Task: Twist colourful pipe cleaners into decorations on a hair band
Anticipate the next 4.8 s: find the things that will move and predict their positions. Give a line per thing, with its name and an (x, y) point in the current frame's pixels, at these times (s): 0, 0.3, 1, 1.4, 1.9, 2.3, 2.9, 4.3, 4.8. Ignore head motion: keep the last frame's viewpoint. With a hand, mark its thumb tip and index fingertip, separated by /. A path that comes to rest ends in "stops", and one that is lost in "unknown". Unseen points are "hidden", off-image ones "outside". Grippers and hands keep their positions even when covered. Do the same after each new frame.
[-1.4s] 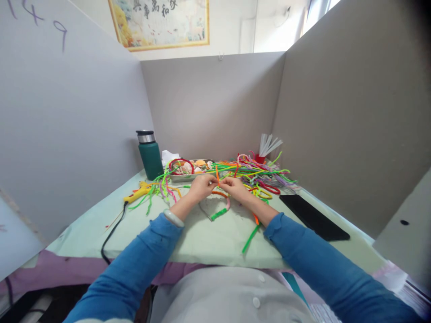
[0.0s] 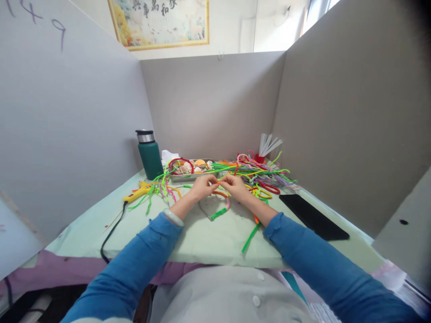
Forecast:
orange pipe cleaner: (221, 183) (221, 182) (221, 181) (221, 181) (218, 182) (219, 183) (209, 198) (202, 193) (203, 193)
green pipe cleaner: (251, 238) (251, 238) (251, 238) (251, 238) (251, 238) (251, 238) (251, 238) (290, 246) (289, 246)
left hand: (219, 185)/(219, 185) (220, 184)/(220, 183) (218, 182)/(219, 184) (218, 183)/(218, 182) (218, 181)/(216, 179) (219, 180)/(216, 182) (214, 175)/(210, 180) (207, 174)/(206, 175) (210, 175)/(207, 176)
right hand: (220, 183)/(221, 185) (220, 181)/(221, 184) (220, 180)/(222, 183) (219, 182)/(221, 184) (219, 184)/(218, 184) (218, 185)/(217, 186) (235, 187)/(237, 187) (253, 188)/(249, 183) (259, 185)/(258, 179)

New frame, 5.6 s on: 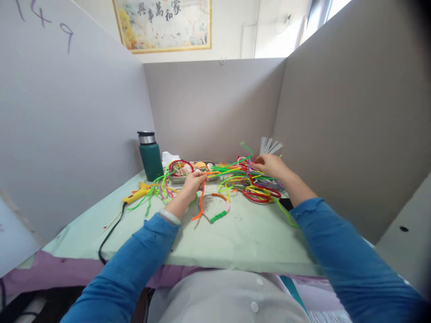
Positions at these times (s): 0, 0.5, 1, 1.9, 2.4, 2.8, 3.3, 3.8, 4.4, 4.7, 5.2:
orange pipe cleaner: (202, 195) (203, 194) (203, 195) (205, 195) (203, 194) (201, 194) (199, 193) (198, 197) (199, 197) (201, 197) (212, 185)
scissors with red and yellow handles: (255, 193) (256, 189) (286, 182) (235, 193) (235, 192) (235, 192) (234, 193) (233, 192) (240, 186) (244, 194) (253, 198)
green pipe cleaner: (248, 160) (227, 196) stops
right hand: (255, 167)/(256, 166) (256, 191)/(254, 185) (280, 177)/(274, 170) (239, 181)/(226, 198) (238, 182)/(226, 198) (240, 180)/(227, 199) (240, 180)/(228, 198) (238, 180)/(225, 198) (234, 185)/(235, 194) (240, 195)/(243, 189) (224, 185)/(224, 183)

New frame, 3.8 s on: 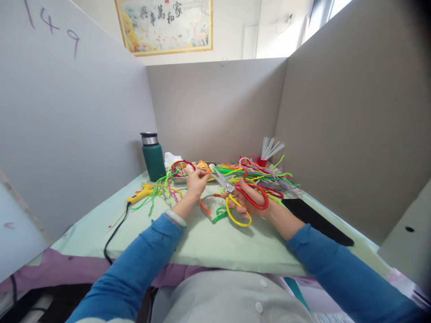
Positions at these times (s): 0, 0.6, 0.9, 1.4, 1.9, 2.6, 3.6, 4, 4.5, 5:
orange pipe cleaner: (200, 197) (201, 197) (203, 198) (214, 185) (216, 187) (220, 184) (221, 186) (222, 185) (224, 184) (215, 178)
scissors with red and yellow handles: (235, 192) (242, 186) (245, 194) (256, 198) stops
left hand: (210, 175)/(209, 175) (213, 175)/(211, 177) (217, 178)/(216, 179) (221, 182)/(222, 185) (223, 182)/(221, 188) (222, 184)/(224, 183) (223, 185)/(224, 186) (223, 184)/(222, 188) (225, 187)/(226, 189) (223, 184)/(225, 185)
right hand: (240, 180)/(227, 198) (236, 185)/(237, 194) (242, 195)/(245, 189) (226, 186)/(226, 183) (226, 183)/(223, 184) (227, 184)/(225, 186) stops

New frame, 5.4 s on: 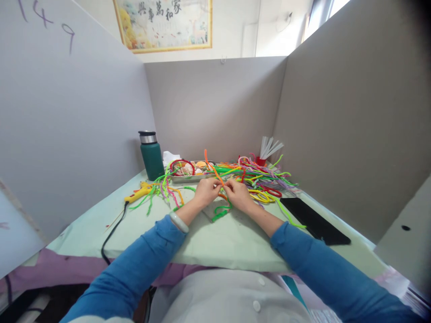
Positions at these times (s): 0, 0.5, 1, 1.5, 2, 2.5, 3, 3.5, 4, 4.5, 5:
orange pipe cleaner: (215, 173) (217, 184) (218, 185) (219, 186) (218, 189) (218, 189) (219, 188) (219, 189) (219, 189) (216, 196) (216, 197)

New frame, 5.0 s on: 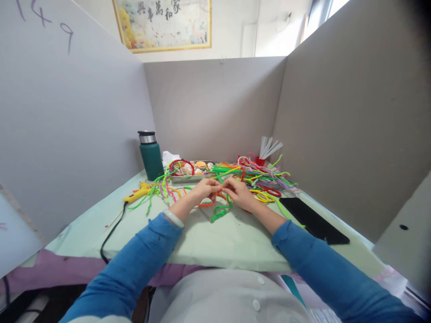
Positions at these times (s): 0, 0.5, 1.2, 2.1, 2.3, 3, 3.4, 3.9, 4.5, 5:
orange pipe cleaner: (215, 196) (215, 196) (214, 196) (212, 196) (210, 195) (207, 192) (202, 191) (206, 185) (210, 185) (214, 192)
scissors with red and yellow handles: (256, 197) (256, 197) (256, 197) (256, 197) (256, 197) (243, 195) (249, 189) (240, 189) (237, 190) (232, 192)
left hand: (223, 189)/(221, 191) (223, 188)/(222, 190) (224, 186)/(220, 191) (223, 188)/(220, 191) (219, 184)/(217, 189) (213, 180)/(210, 183) (209, 177)/(205, 180) (205, 167)/(205, 173) (208, 173)/(207, 176) (212, 181)/(212, 181)
right hand: (223, 189)/(223, 190) (225, 189)/(224, 190) (224, 189)/(223, 189) (224, 189)/(224, 189) (228, 185)/(227, 187) (241, 196)/(243, 188) (244, 188)/(243, 183) (233, 190)/(231, 185) (230, 194)/(228, 185) (224, 194)/(225, 187)

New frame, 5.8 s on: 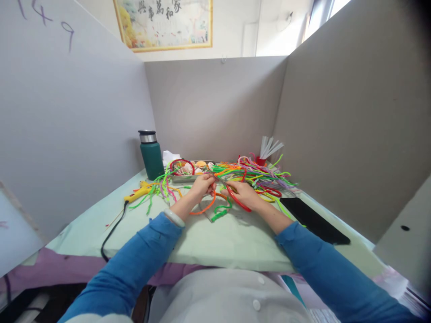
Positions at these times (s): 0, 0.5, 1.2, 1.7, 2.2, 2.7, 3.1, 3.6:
orange pipe cleaner: (214, 193) (214, 193) (214, 193) (198, 193) (189, 179) (192, 184) stops
scissors with red and yellow handles: (231, 191) (231, 191) (230, 192) (241, 191) (258, 194) stops
left hand: (216, 180)/(216, 182) (217, 179)/(217, 182) (218, 182)/(219, 184) (207, 172)/(208, 176) (208, 188)/(208, 185) (219, 186)/(219, 191) stops
right hand: (223, 192)/(228, 194) (223, 191)/(227, 193) (222, 192)/(227, 191) (237, 187)/(242, 183) (232, 190)/(233, 190) (231, 183)/(230, 184) (235, 177)/(232, 176) (232, 183)/(231, 181)

